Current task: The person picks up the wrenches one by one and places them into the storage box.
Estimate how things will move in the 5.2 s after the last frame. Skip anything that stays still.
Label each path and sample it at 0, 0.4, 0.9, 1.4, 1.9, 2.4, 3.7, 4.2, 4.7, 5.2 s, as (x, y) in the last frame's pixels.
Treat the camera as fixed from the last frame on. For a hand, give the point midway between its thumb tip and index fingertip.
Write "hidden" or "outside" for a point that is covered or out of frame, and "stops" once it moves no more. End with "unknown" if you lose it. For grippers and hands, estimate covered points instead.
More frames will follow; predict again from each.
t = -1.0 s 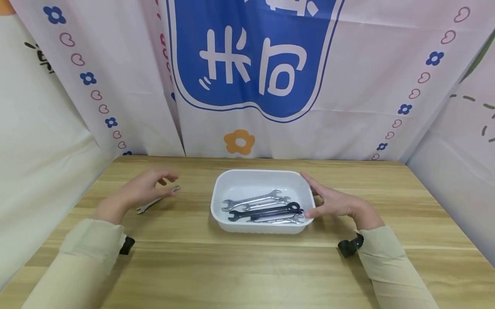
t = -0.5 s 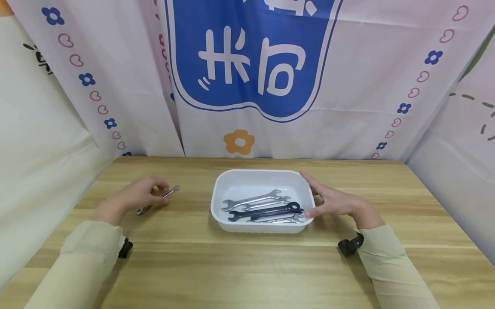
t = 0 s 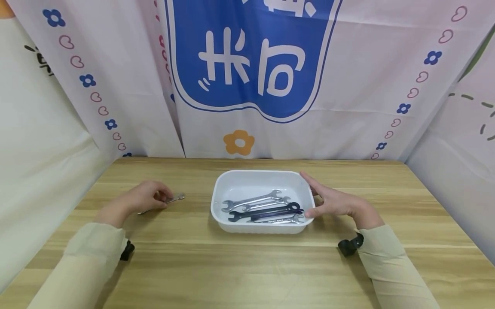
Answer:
small silver wrench: (162, 203) (163, 205) (162, 210) (165, 214) (168, 214) (167, 204) (224, 176) (246, 175) (251, 182) (256, 191)
left hand: (164, 203) (164, 207) (159, 211) (158, 217) (162, 217) (162, 207) (216, 180) (238, 181) (244, 185) (249, 195)

